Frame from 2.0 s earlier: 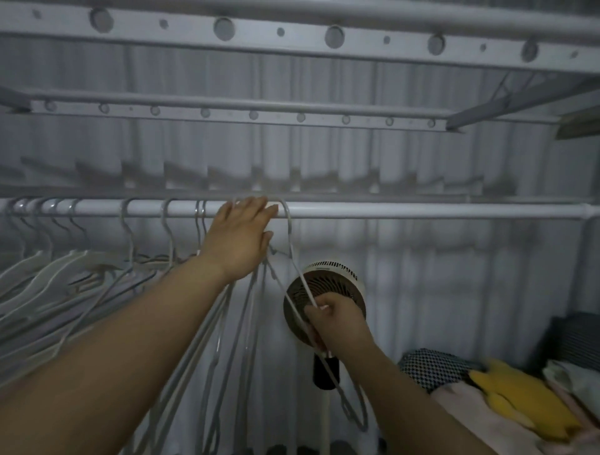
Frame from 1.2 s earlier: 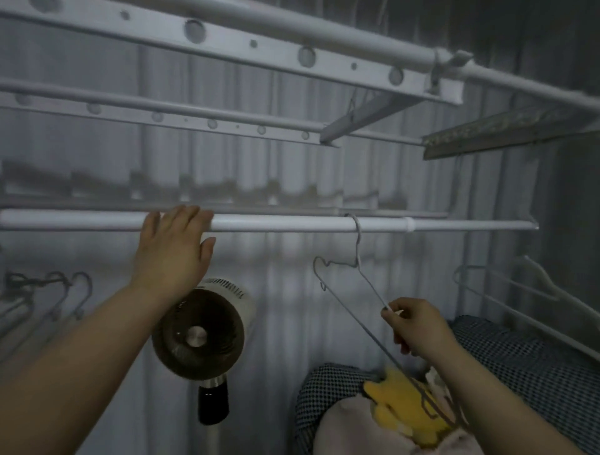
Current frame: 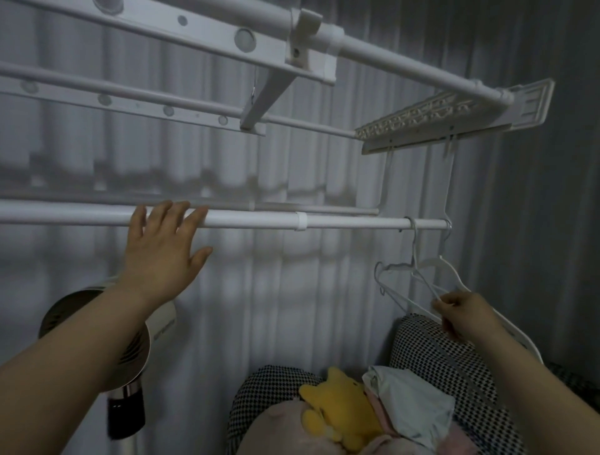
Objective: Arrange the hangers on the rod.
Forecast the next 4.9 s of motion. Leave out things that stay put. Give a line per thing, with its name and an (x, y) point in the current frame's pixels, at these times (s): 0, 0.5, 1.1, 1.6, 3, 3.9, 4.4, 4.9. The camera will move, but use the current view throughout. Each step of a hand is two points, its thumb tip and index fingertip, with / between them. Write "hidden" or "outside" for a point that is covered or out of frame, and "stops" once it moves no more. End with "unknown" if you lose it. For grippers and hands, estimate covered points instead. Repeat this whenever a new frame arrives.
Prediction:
grey wire hanger: hidden hidden hidden hidden outside (242, 322) (363, 302) (407, 302)
left hand: (209, 248)/(193, 218) (203, 247)/(186, 218) (210, 246)/(195, 212) (147, 251)/(148, 235) outside outside/(14, 221) (234, 246)/(227, 223) (255, 251)/(250, 224)
right hand: (434, 302)/(436, 316) (437, 297)/(437, 310) (432, 300)/(433, 308) (401, 261)/(407, 270) outside (252, 336)/(246, 327) (373, 312)/(367, 305) (409, 305)/(404, 302)

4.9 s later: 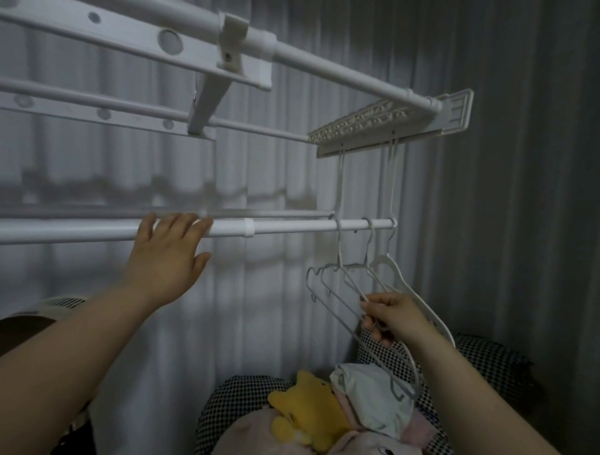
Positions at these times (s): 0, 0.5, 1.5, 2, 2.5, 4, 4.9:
grey wire hanger: hidden hidden hidden hidden outside (274, 309) (331, 308)
left hand: (202, 261)/(196, 232) (205, 261)/(199, 228) outside outside outside (155, 274)/(158, 232) (183, 264)/(183, 226)
right hand: (358, 303)/(354, 300) (359, 307)/(358, 306) outside outside unknown

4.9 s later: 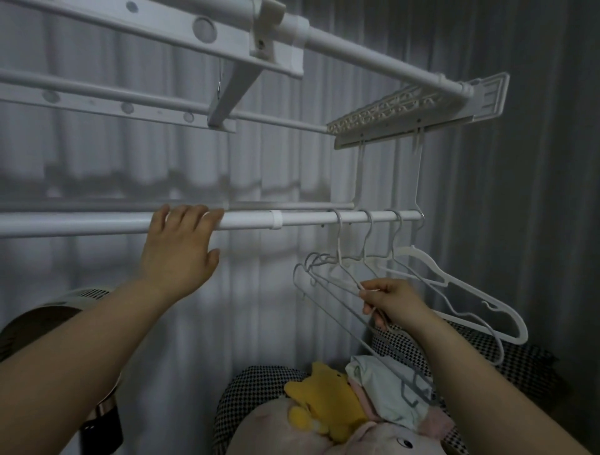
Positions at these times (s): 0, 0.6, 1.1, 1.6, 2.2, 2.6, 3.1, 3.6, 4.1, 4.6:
grey wire hanger: (356, 300) (344, 301) (348, 304) stops
white plastic hanger: hidden hidden hidden hidden outside outside outside (21, 357) (234, 317) (294, 307)
left hand: (209, 256)/(209, 218) (200, 257)/(197, 220) (169, 247)/(168, 228) outside outside outside outside outside (85, 264)/(91, 225) (119, 264)/(116, 220)
right hand: (359, 291)/(354, 287) (347, 294)/(345, 288) (339, 267)/(339, 259) outside unknown

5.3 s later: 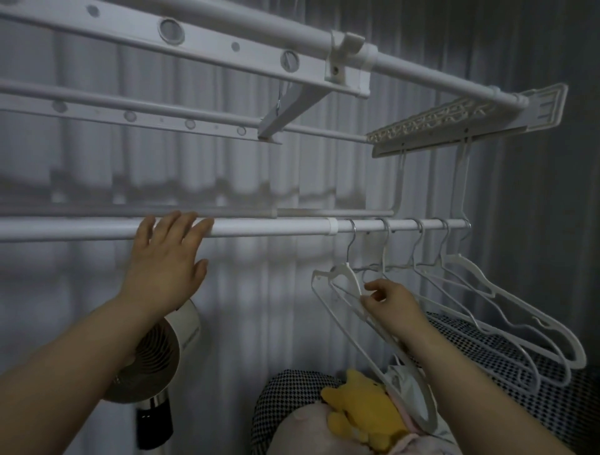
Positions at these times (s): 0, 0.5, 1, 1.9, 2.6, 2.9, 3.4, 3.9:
white plastic hanger: (361, 310) hidden hidden hidden (358, 326) stops
white plastic hanger: outside outside outside outside (231, 347) (297, 331) (320, 324) (319, 328)
grey wire hanger: outside outside outside outside (96, 363) (192, 341) (228, 333) (233, 339)
left hand: (203, 261)/(200, 225) (14, 248)/(36, 245) outside outside (99, 343)/(118, 321) (194, 331)/(200, 306) (234, 324)/(237, 302) (237, 326)/(244, 319)
right hand: (360, 291)/(362, 280) (240, 273)/(243, 257) outside outside (246, 332)/(239, 321) (303, 321)/(299, 308) (321, 315)/(319, 304) (320, 305)/(327, 283)

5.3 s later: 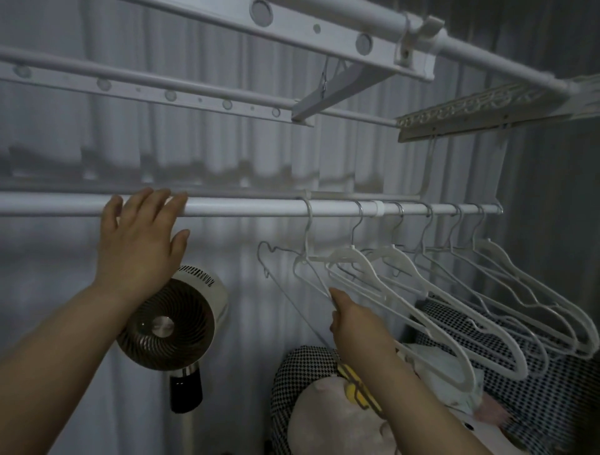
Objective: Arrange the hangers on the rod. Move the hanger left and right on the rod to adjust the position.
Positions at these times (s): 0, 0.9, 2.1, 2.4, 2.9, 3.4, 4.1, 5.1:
grey wire hanger: (319, 300) (336, 304) stops
grey wire hanger: hidden hidden outside outside (92, 347) (289, 328) (291, 319) (300, 321)
white plastic hanger: hidden hidden outside outside outside (225, 337) (232, 333) (239, 331)
left hand: (187, 230)/(173, 200) (173, 239)/(158, 212) unknown
right hand: (336, 312)/(328, 277) (320, 272)/(324, 245) outside outside (115, 331)/(117, 309) (297, 314)/(296, 297) (298, 312)/(296, 296) (304, 311)/(302, 294)

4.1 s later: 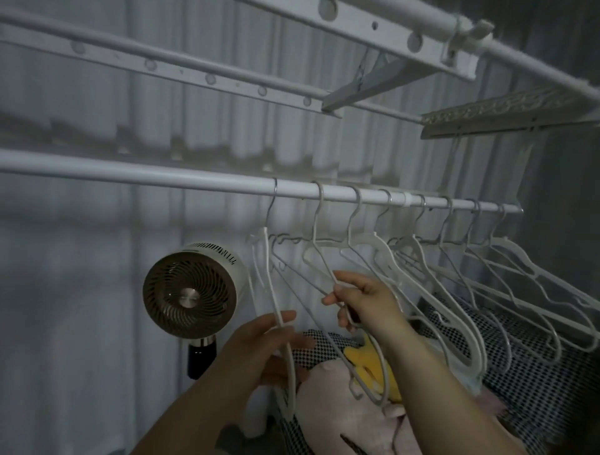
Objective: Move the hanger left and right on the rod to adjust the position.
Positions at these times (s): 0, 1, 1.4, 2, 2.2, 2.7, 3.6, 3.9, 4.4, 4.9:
white plastic hanger: (272, 300) (278, 299) (282, 297) (280, 293) (280, 293) (289, 295) stops
left hand: (295, 326)/(303, 313) (289, 306)/(295, 302) (300, 307)/(305, 301) (304, 303)/(306, 299) (304, 305)/(305, 298) (234, 292)/(242, 298) unknown
right hand: (333, 286)/(329, 273) (338, 286)/(334, 272) (342, 285)/(338, 271) (334, 285)/(331, 270) (335, 285)/(333, 270) (350, 249)/(346, 237) outside outside outside outside

